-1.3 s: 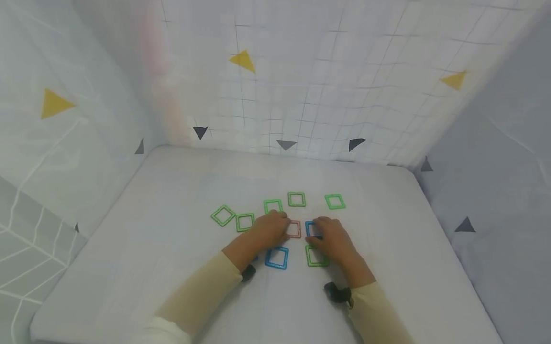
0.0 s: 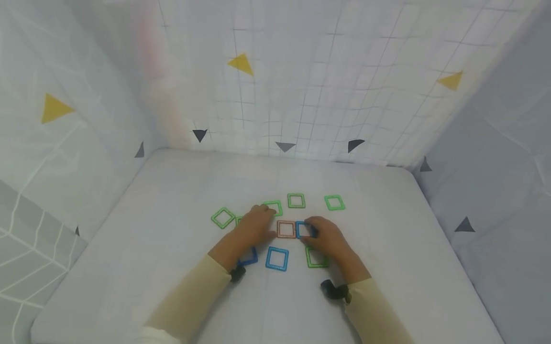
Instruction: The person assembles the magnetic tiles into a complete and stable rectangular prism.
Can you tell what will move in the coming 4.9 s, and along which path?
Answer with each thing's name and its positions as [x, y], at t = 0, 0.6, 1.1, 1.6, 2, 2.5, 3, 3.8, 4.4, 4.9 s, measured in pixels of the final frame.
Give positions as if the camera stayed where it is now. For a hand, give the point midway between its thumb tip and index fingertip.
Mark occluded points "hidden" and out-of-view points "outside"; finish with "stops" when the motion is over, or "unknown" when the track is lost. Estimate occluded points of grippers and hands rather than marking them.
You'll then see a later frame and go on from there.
green square magnetic tile: [243, 223] [248, 223] [248, 222] [256, 222] [262, 220] [268, 220] [273, 221] stops
left hand: [283, 224] [262, 226] [260, 226] [266, 224] [272, 220] [279, 220] stops
right hand: [309, 230] [310, 230] [311, 230] [311, 230] [311, 231] [311, 231] [310, 230] [310, 231] [328, 219] [344, 211]

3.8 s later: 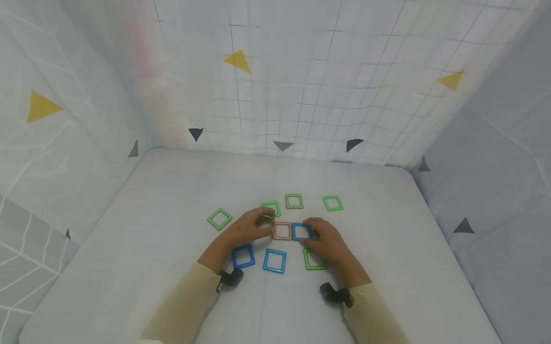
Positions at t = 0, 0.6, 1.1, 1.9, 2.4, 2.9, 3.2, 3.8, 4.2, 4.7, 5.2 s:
green square magnetic tile: [332, 203] [332, 203] [332, 203] [331, 204] [331, 207] [329, 210] [327, 211] [320, 211] [312, 215] [300, 225] [288, 233]
right hand: [308, 231] [326, 220] [342, 211] [340, 204] [339, 208] [341, 209] [340, 209] [333, 211] [325, 215] [312, 223] [300, 233]

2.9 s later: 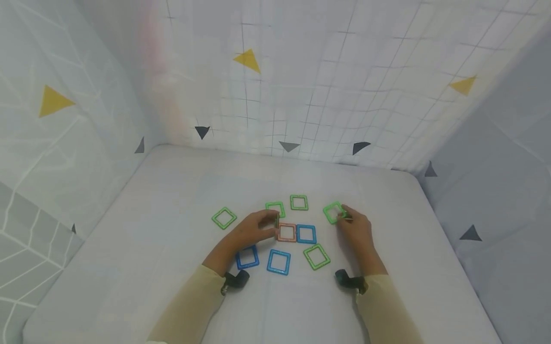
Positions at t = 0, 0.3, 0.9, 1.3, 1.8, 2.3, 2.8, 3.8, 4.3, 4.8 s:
green square magnetic tile: [335, 212] [333, 213] [326, 213] [318, 217] [306, 227] [294, 235] [289, 237] stops
right hand: [346, 211] [346, 211] [339, 214] [331, 217] [317, 225] [306, 235] [299, 238] [296, 236] [301, 237] [312, 242]

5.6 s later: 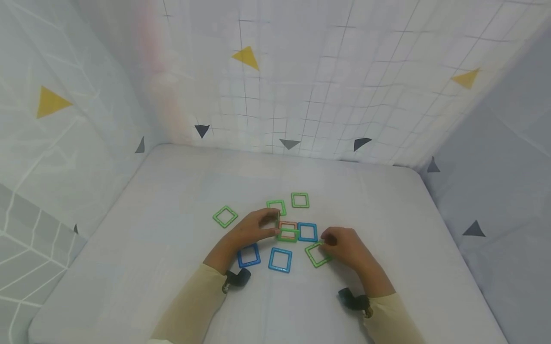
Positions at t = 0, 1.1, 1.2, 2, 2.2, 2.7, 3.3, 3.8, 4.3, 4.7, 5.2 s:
green square magnetic tile: [319, 254] [326, 251] [325, 250] [312, 242] [309, 238] [307, 238] [307, 237] [305, 238] [297, 241] stops
right hand: [326, 244] [333, 239] [333, 240] [325, 238] [325, 237] [322, 237] [322, 234] [319, 237] [314, 240] [312, 240] [322, 230]

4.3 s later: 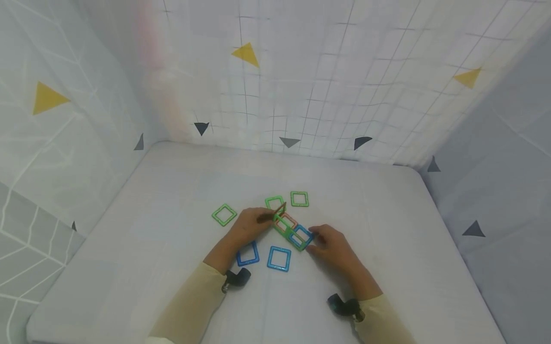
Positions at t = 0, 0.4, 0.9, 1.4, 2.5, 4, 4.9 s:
light blue square magnetic tile: [279, 258] [279, 258] [279, 258] [279, 258] [278, 259] [272, 256] [286, 230]
right hand: [313, 239] [311, 239] [321, 229] [310, 230] [282, 272] [285, 262] [300, 236]

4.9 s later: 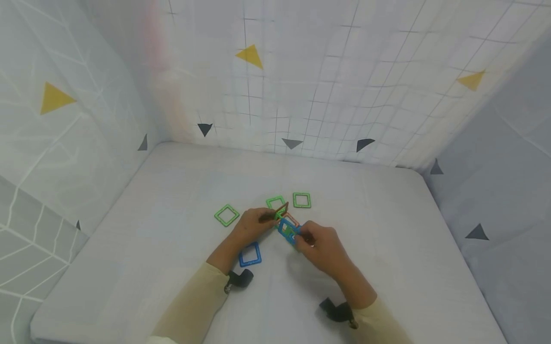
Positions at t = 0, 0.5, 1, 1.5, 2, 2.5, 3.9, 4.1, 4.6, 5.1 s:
light blue square magnetic tile: [289, 231] [299, 220] [305, 213] [304, 213] [302, 215] [297, 215] stops
right hand: [303, 238] [312, 228] [316, 219] [314, 218] [311, 220] [308, 220] [306, 216] [294, 223] [269, 249] [261, 259]

